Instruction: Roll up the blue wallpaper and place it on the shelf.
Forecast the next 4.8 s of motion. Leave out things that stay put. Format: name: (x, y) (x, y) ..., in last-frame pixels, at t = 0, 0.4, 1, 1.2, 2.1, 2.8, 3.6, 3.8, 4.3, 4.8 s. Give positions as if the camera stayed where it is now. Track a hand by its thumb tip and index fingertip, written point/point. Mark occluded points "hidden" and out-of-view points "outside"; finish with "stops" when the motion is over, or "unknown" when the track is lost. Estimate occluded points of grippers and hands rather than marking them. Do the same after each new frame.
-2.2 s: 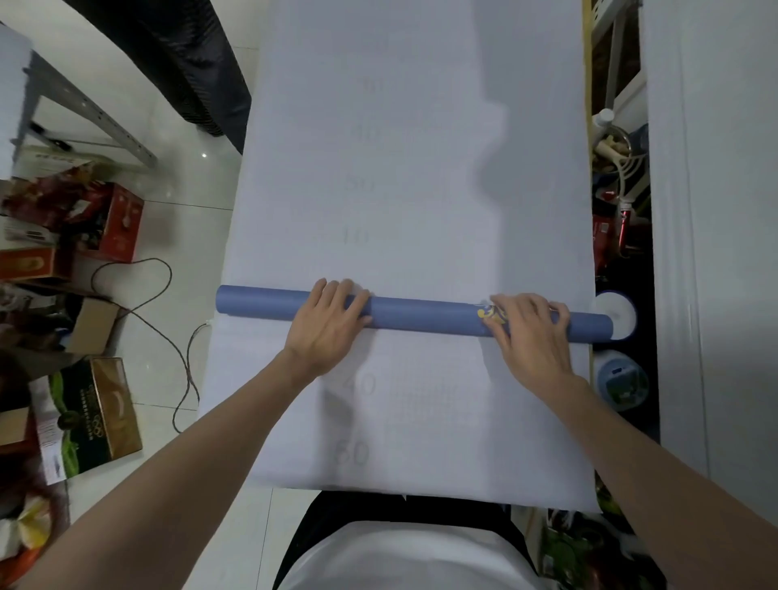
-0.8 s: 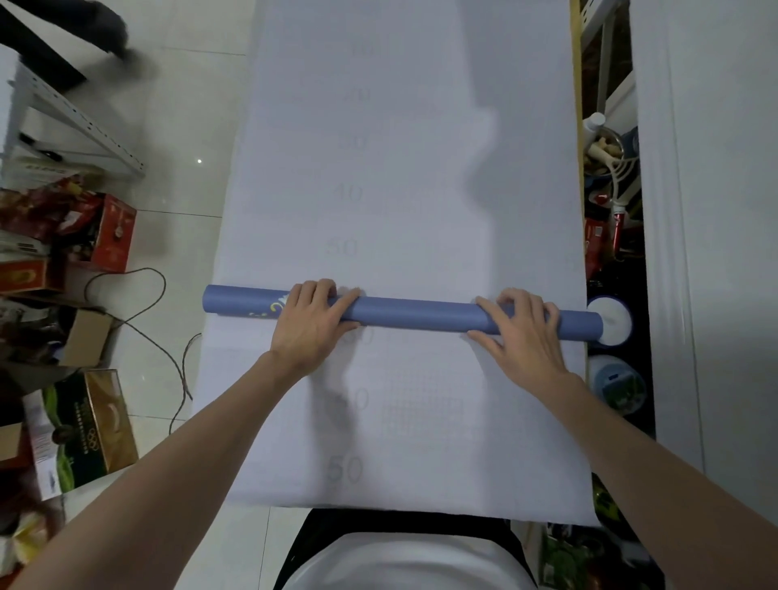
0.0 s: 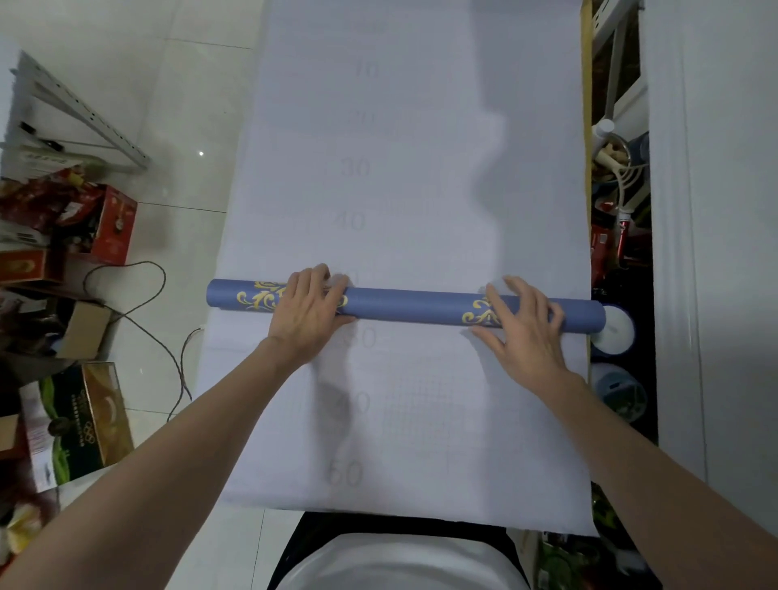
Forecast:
blue wallpaper with gold and white ornaments: (406, 305) (406, 302) (408, 309) (411, 317) (413, 323) (411, 331) (406, 338) stops
left hand: (348, 318)/(334, 286) (343, 315)/(337, 281) (338, 315)/(332, 288) (337, 317)/(335, 293) (351, 332)/(339, 299) (359, 337)/(347, 309) (366, 345)/(354, 316) (368, 339)/(353, 314) (368, 350)/(352, 315) (360, 346)/(348, 312)
right hand: (481, 323)/(493, 292) (486, 320)/(498, 296) (487, 327)/(502, 306) (490, 333)/(503, 310) (483, 347)/(500, 318) (471, 349)/(484, 321) (460, 356)/(469, 329) (462, 347)/(469, 325) (453, 348)/(466, 330) (447, 357)/(465, 329)

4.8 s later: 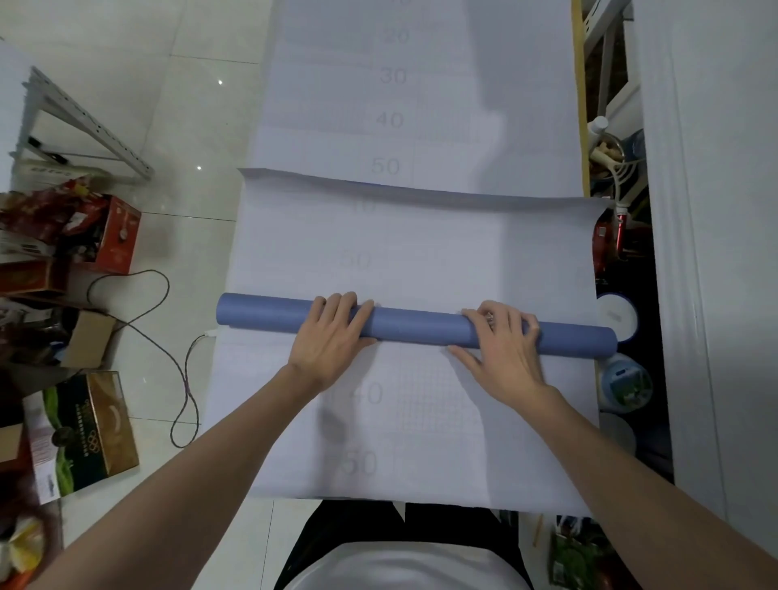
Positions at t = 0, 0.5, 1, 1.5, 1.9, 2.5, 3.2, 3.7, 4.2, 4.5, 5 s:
blue wallpaper with gold and white ornaments: (417, 326) (418, 329) (417, 329) (411, 328) (410, 326) (416, 304) (357, 370) (710, 546) outside outside outside
left hand: (372, 336)/(360, 302) (375, 333)/(361, 306) (371, 334)/(357, 307) (371, 338)/(350, 310) (369, 334)/(350, 304) (362, 323)/(354, 297) (290, 356)/(302, 325) (629, 475)/(673, 441) outside outside (640, 489)/(641, 493)
right hand: (458, 344)/(473, 318) (460, 341)/(477, 315) (463, 332)/(472, 319) (452, 343)/(470, 320) (460, 330)/(472, 314) (457, 317)/(464, 291) (452, 409)/(456, 373) outside outside outside outside

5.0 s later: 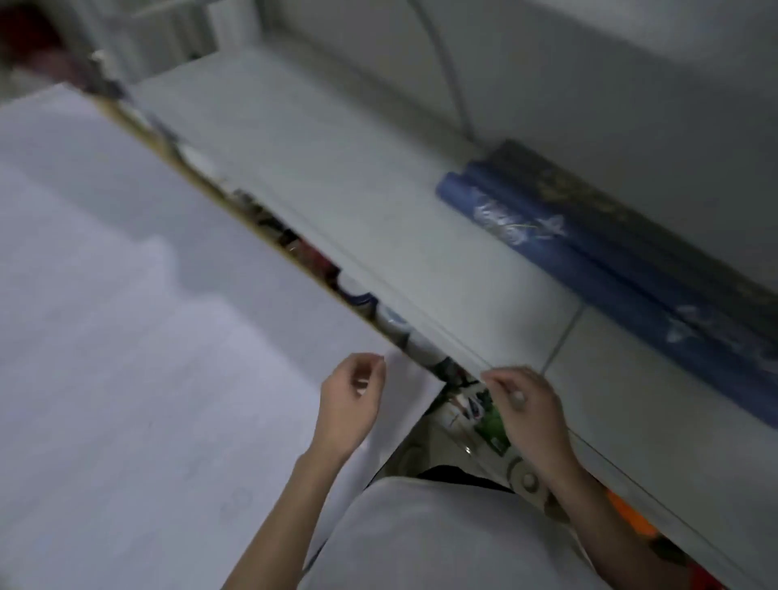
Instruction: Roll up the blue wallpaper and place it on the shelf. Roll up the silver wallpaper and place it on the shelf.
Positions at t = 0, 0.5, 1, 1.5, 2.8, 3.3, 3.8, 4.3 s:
silver foil wallpaper: (146, 341) (146, 341) (151, 345) (309, 474) (299, 451) (288, 445) (287, 442) (281, 440)
left hand: (383, 364)/(387, 365) (241, 583)/(245, 579) outside outside/(209, 583) (226, 550)/(191, 547) (186, 536)/(178, 527) (198, 520)/(179, 520) (193, 509)/(179, 506)
right hand: (492, 385)/(484, 381) (349, 495)/(339, 495) (338, 497)/(340, 506) (297, 466)/(295, 467) (312, 428)/(311, 407) (299, 407)/(299, 396) (297, 410)/(300, 395) (292, 405)/(289, 388)

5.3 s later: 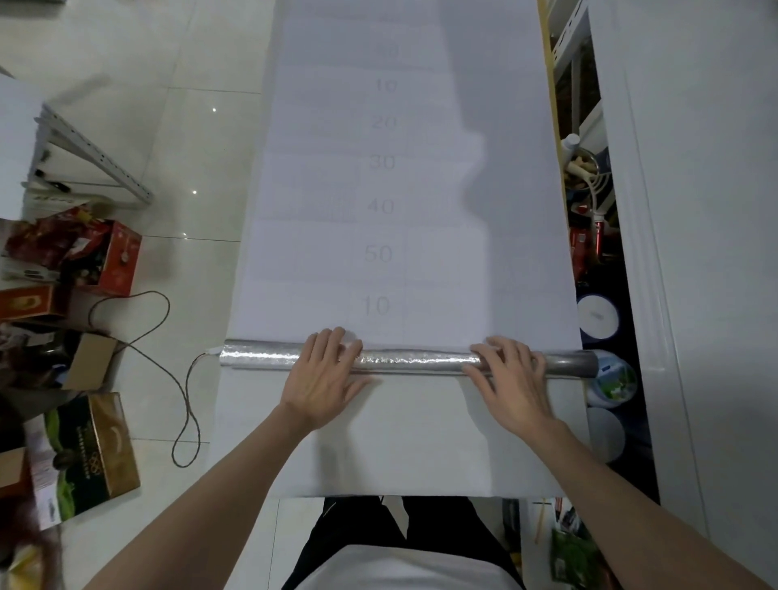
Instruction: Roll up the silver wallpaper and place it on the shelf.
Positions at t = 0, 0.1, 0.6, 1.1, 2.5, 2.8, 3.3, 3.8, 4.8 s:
silver foil wallpaper: (408, 361) (408, 359) (407, 357) (408, 344) (413, 351) (414, 351) (415, 354) stops
left hand: (366, 371)/(351, 348) (364, 369)/(350, 343) (365, 367)/(348, 335) (364, 348)/(349, 332) (364, 367)/(347, 338) (371, 357)/(356, 341) (370, 371)/(358, 336) (368, 365)/(359, 341) (372, 369)/(359, 344)
right hand: (467, 368)/(476, 353) (465, 375)/(476, 348) (464, 370)/(474, 341) (472, 348)/(481, 331) (474, 367)/(484, 338) (477, 363)/(487, 342) (471, 372)/(486, 342) stops

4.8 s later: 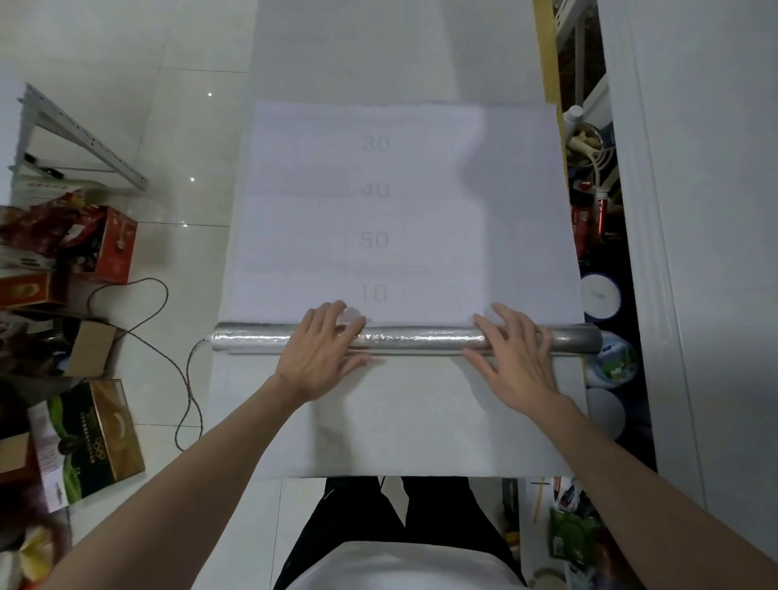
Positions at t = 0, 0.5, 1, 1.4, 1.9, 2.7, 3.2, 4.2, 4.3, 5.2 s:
silver foil wallpaper: (407, 338) (405, 340) (405, 336) (403, 336) (406, 335) (403, 342) (403, 349) (404, 351) (406, 354) (423, 440)
left hand: (367, 350)/(354, 325) (363, 352)/(351, 318) (365, 340)/(345, 317) (358, 340)/(343, 319) (357, 339)/(344, 319) (359, 353)/(342, 326) (360, 359)/(348, 323) (331, 371)/(337, 341) (341, 366)/(340, 339) (305, 399)/(315, 353)
right hand: (468, 350)/(480, 323) (464, 352)/(479, 326) (465, 342)/(477, 321) (462, 348)/(474, 322) (468, 338)/(476, 316) (460, 356)/(473, 333) (460, 360)/(475, 326) (467, 364)/(468, 334) (463, 362)/(464, 333) (495, 394)/(496, 361)

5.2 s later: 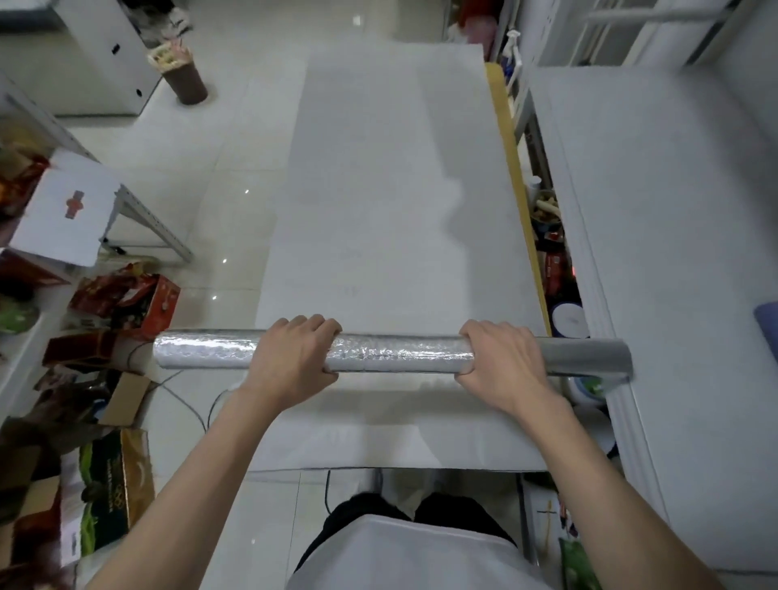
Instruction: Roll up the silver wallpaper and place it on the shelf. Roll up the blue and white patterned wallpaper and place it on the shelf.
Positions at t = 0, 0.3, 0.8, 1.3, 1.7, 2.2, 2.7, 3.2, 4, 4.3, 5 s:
silver foil wallpaper: (395, 353) (375, 377) outside hidden hidden hidden hidden hidden hidden hidden hidden
blue and white patterned wallpaper: (395, 207) (395, 207) (395, 207) (395, 207) (395, 207) (395, 207) (395, 207) (395, 207) (395, 207) (395, 207) (395, 272)
left hand: (319, 373)/(327, 338) (319, 359)/(337, 331) (428, 542)/(463, 516) outside unknown
right hand: (465, 367)/(465, 343) (471, 418)/(484, 399) outside unknown

